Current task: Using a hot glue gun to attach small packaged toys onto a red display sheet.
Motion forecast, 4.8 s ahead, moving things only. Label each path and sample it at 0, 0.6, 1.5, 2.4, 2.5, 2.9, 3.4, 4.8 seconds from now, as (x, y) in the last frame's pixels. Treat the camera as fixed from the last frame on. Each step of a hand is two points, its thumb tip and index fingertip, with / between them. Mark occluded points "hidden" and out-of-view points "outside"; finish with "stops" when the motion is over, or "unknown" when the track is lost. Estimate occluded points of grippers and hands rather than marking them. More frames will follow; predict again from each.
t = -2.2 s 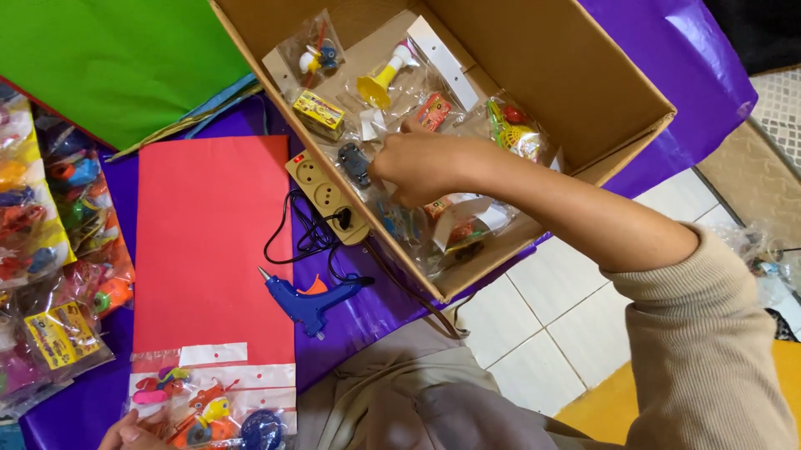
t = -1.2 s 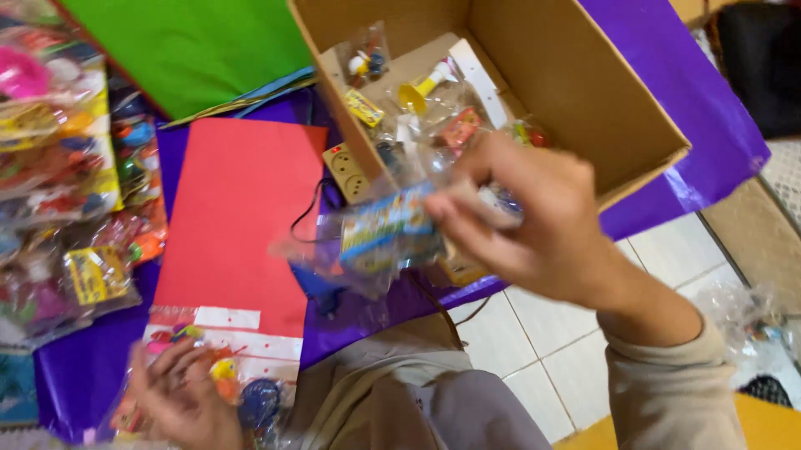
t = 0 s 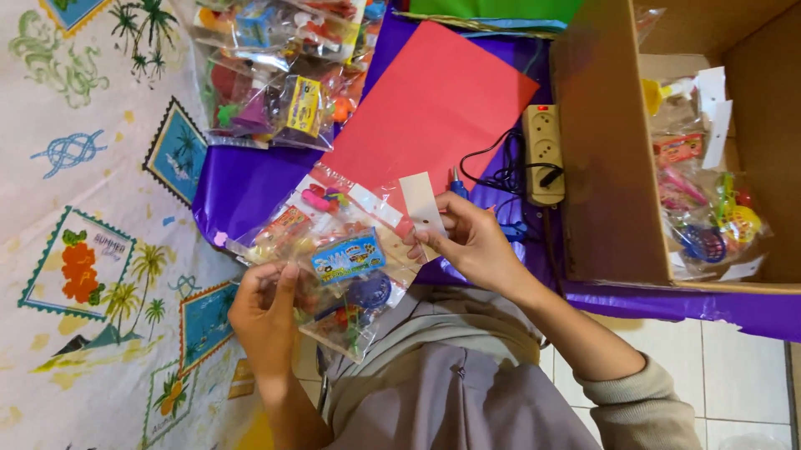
clear toy packet with blue label: (347, 266) (323, 296) (337, 289) (289, 278) (286, 275) (289, 274) (293, 272) (297, 273)
blue hot glue gun: (461, 194) (461, 194) (461, 194) (422, 223) stops
left hand: (291, 270)/(289, 269) (340, 284)/(322, 251) (349, 254)/(340, 224) (287, 254)/(272, 231) (281, 252)/(266, 228) (284, 247)/(273, 228) (287, 246)/(279, 226) (287, 247)/(281, 229)
right hand: (422, 237)/(419, 221) (376, 285)/(364, 283) (474, 240)/(457, 199) (420, 244)/(416, 216) (418, 237)/(418, 221) (417, 233)/(423, 225) (417, 236)/(422, 224) (425, 241)/(429, 223)

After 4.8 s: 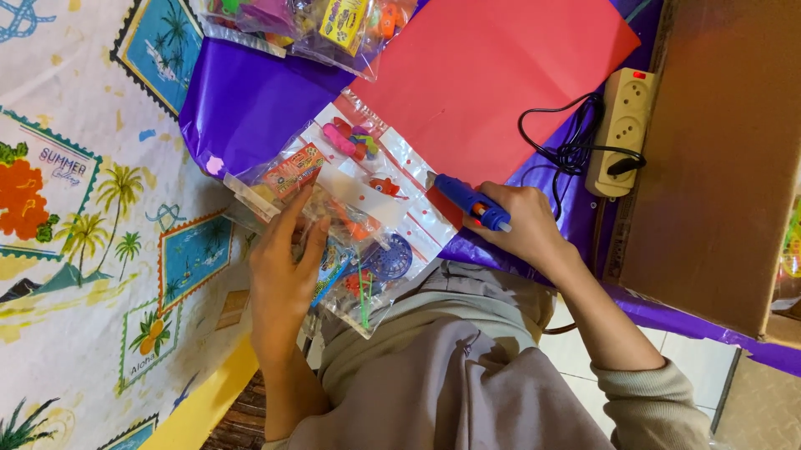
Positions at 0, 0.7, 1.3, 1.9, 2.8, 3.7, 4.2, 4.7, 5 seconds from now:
clear toy packet with blue label: (329, 252) (331, 254) (333, 256) (391, 265) (348, 250) (336, 250) stops
blue hot glue gun: (471, 201) (469, 202) (476, 206) (515, 203) (470, 191) (476, 191) (473, 194) stops
left hand: (320, 220)/(311, 192) (320, 220)/(309, 192) (322, 221)/(312, 191) (402, 231)/(390, 188) (421, 199)/(438, 177) (415, 213)/(426, 186) (424, 208)/(429, 184) (432, 195)/(428, 175) (417, 199)/(428, 179)
right hand: (469, 223)/(479, 203) (475, 220)/(481, 205) (478, 230)/(485, 208) (487, 228)/(502, 221) (467, 211)/(472, 204) stops

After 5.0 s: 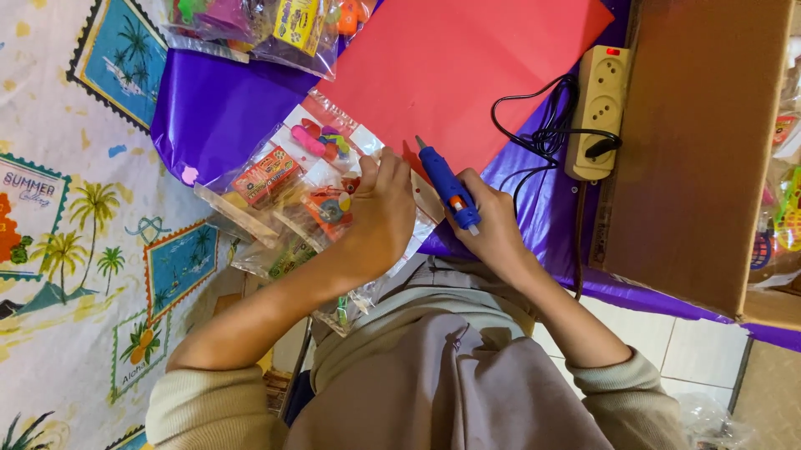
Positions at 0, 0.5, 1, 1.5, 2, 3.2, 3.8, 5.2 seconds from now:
clear toy packet with blue label: (318, 246) (320, 253) (330, 248) (329, 246) (353, 244) (350, 236) (351, 236) (322, 246)
blue hot glue gun: (447, 185) (469, 183) (491, 191) (513, 204) (483, 215) (457, 206) (464, 211) (515, 175)
left hand: (396, 193)/(406, 172) (430, 187)/(423, 169) (415, 215)/(421, 195) (423, 214)/(424, 194) (409, 190)/(410, 168) (406, 182)/(404, 161) (408, 180)/(405, 160) (434, 229)/(422, 197)
right hand: (449, 203)/(451, 192) (457, 206)/(467, 193) (476, 201)/(483, 201) (488, 216)/(500, 225) (476, 234)/(489, 231) (455, 223)/(471, 222) (461, 229)/(476, 226) (488, 191)/(484, 190)

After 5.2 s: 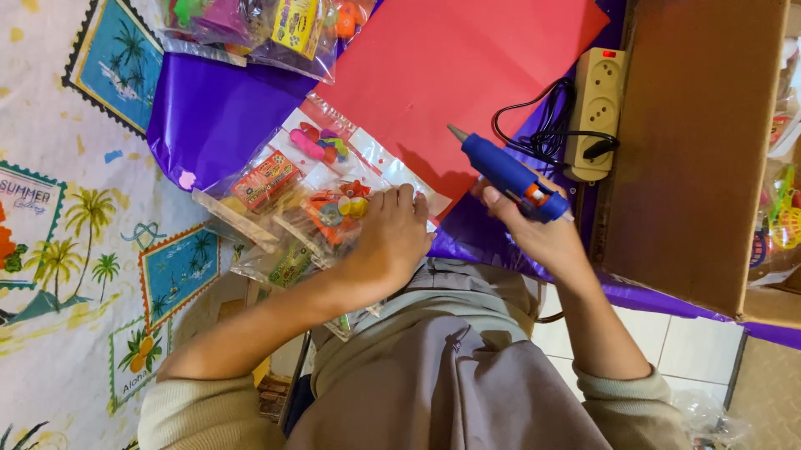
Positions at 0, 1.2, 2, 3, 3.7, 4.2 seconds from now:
clear toy packet with blue label: (320, 250) (321, 250) (322, 250) (320, 252) (316, 255) (340, 254)
blue hot glue gun: (512, 176) (373, 136) (373, 137) (453, 119) (513, 227) (475, 228)
left hand: (433, 231)/(421, 200) (408, 234)/(415, 210) (413, 231)/(416, 209) (424, 224)/(420, 213) (415, 215)/(417, 209) (404, 197)/(408, 180)
right hand: (485, 193)/(482, 191) (376, 161)/(388, 153) (373, 163)/(388, 149) (443, 144)/(448, 153) (494, 245)/(509, 254) (469, 247)/(478, 238)

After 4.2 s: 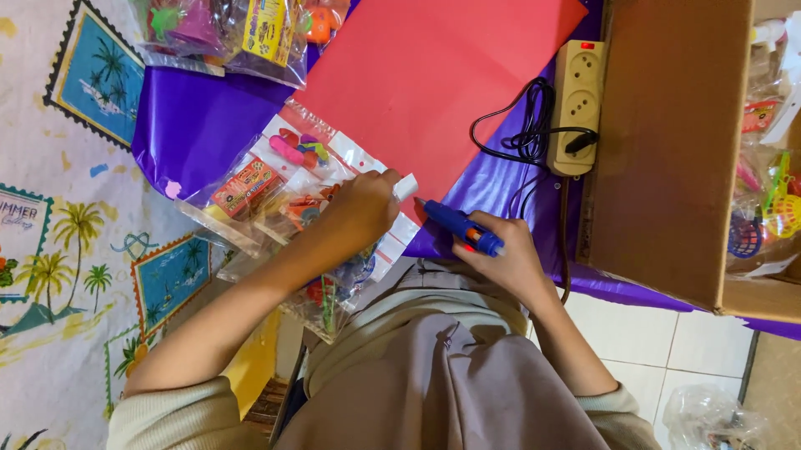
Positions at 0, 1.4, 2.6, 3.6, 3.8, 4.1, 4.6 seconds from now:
clear toy packet with blue label: (328, 256) (327, 255) (327, 254) (314, 251) stops
blue hot glue gun: (461, 226) (456, 223) (457, 221) (377, 165) (361, 153) (358, 152) (371, 153)
left hand: (390, 197)/(394, 180) (394, 197)/(395, 178) (396, 198)/(397, 186) (412, 249)/(410, 221) (411, 254)/(409, 221) (414, 251)/(403, 207) (417, 250)/(401, 211)
right hand: (456, 245)/(464, 236) (455, 239)/(469, 238) (471, 245)/(480, 228) (378, 190)/(397, 180) (364, 173)/(388, 169) (360, 171)/(384, 167) (373, 174)/(395, 170)

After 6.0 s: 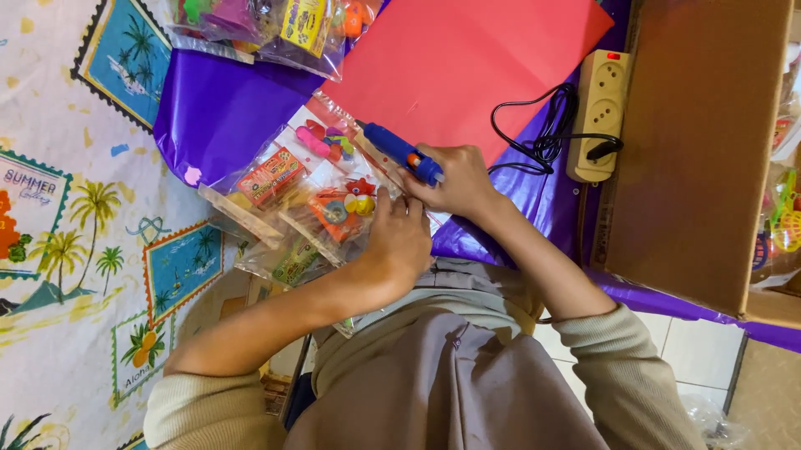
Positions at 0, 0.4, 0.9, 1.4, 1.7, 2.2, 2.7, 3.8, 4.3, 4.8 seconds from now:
blue hot glue gun: (400, 153) (397, 151) (383, 137) (404, 159) (392, 149) (362, 135) (361, 130) (384, 145) (403, 158) (417, 169)
left hand: (428, 252)/(417, 216) (425, 248)/(415, 214) (425, 246)/(417, 215) (420, 239)/(416, 213) (417, 238)/(414, 217) (416, 232)/(413, 217) (414, 234)/(413, 218) (423, 253)/(415, 216) (424, 251)/(416, 216) (427, 257)/(418, 215)
right hand: (403, 174)/(426, 174) (398, 172)/(423, 171) (384, 165)/(409, 160) (404, 181)/(429, 179) (393, 168)/(419, 169) (368, 158)/(391, 151) (362, 156)/(388, 150) (387, 171)/(409, 164) (402, 182)/(426, 179) (416, 193)/(438, 189)

